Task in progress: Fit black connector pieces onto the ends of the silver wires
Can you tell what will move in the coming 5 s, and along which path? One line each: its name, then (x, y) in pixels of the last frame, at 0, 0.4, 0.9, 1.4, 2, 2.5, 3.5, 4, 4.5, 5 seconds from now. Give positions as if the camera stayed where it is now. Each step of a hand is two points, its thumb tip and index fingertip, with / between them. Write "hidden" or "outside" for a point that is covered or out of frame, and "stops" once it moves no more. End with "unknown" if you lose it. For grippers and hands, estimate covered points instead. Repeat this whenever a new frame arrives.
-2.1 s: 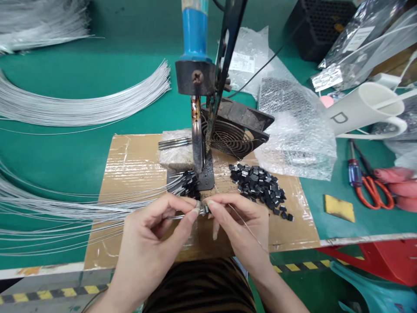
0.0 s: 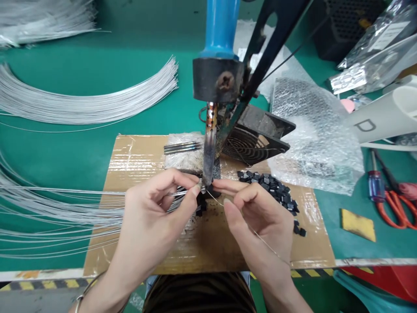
silver wire: (91, 191) (89, 192) (85, 193) (85, 193) (84, 193) (82, 193) stops
thin solder wire: (253, 231) (253, 232) (253, 234) (251, 237) (250, 237) (248, 238) (247, 240) (245, 242) (244, 244) (243, 247)
right hand: (225, 203)/(234, 218) (224, 204)/(233, 219) (225, 204)/(232, 220) (222, 206)/(229, 221) (224, 207)/(229, 222) (221, 208)/(228, 222) (219, 209)/(224, 219) (219, 208)/(224, 221) (218, 210)/(222, 220) (217, 211)/(220, 218)

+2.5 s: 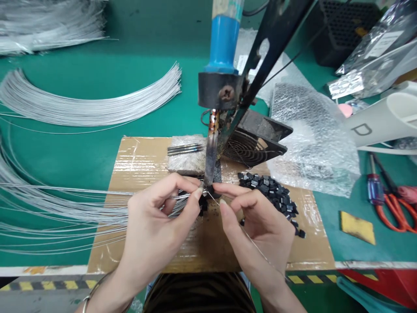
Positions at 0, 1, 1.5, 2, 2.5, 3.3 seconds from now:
thin solder wire: (248, 236) (246, 238) (245, 239) (244, 241) (243, 244) (242, 245)
right hand: (222, 207)/(228, 220) (220, 209)/(225, 218) (220, 207)/(224, 219) (219, 209)/(223, 218) (218, 211)/(221, 217) (218, 210)/(218, 214)

